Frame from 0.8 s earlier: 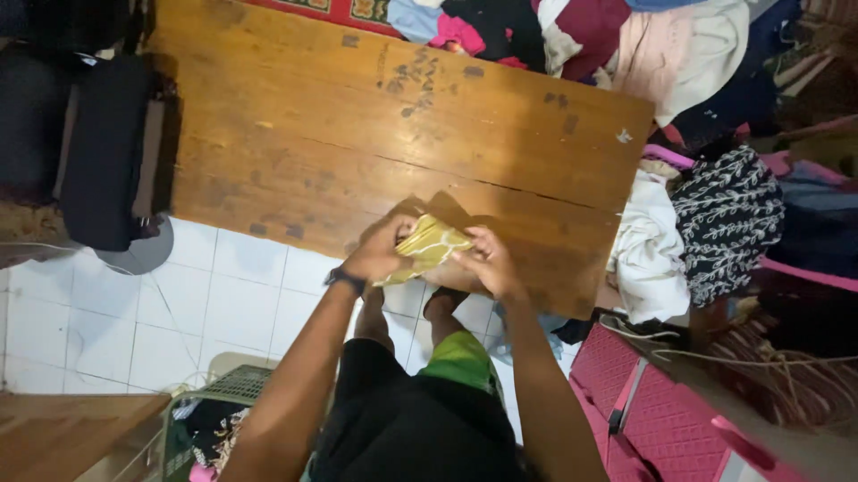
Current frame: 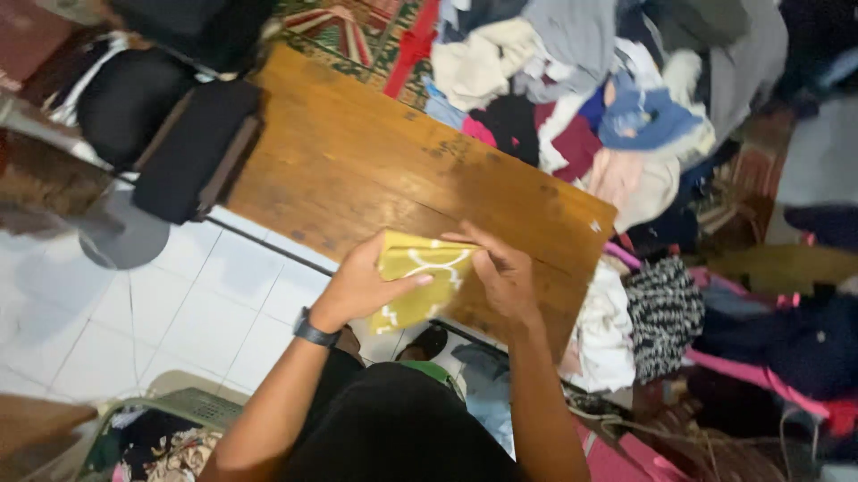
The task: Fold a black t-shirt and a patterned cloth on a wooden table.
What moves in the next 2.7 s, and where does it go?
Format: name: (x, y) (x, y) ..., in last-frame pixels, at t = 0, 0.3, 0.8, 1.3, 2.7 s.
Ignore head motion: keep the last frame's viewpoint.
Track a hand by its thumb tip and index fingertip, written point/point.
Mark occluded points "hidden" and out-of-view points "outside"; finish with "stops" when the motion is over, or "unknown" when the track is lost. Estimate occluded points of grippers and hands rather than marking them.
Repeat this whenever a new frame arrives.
yellow patterned cloth: (421, 278) (332, 264) (111, 292) (127, 210) (161, 135)
left hand: (425, 278)/(417, 250) (310, 275)/(314, 229) (83, 319)/(108, 283) (79, 222)/(96, 221) (160, 170)/(145, 145)
right hand: (469, 254)/(457, 244) (381, 211)/(367, 214) (109, 226)/(102, 219) (130, 171)/(139, 158) (178, 115)/(174, 97)

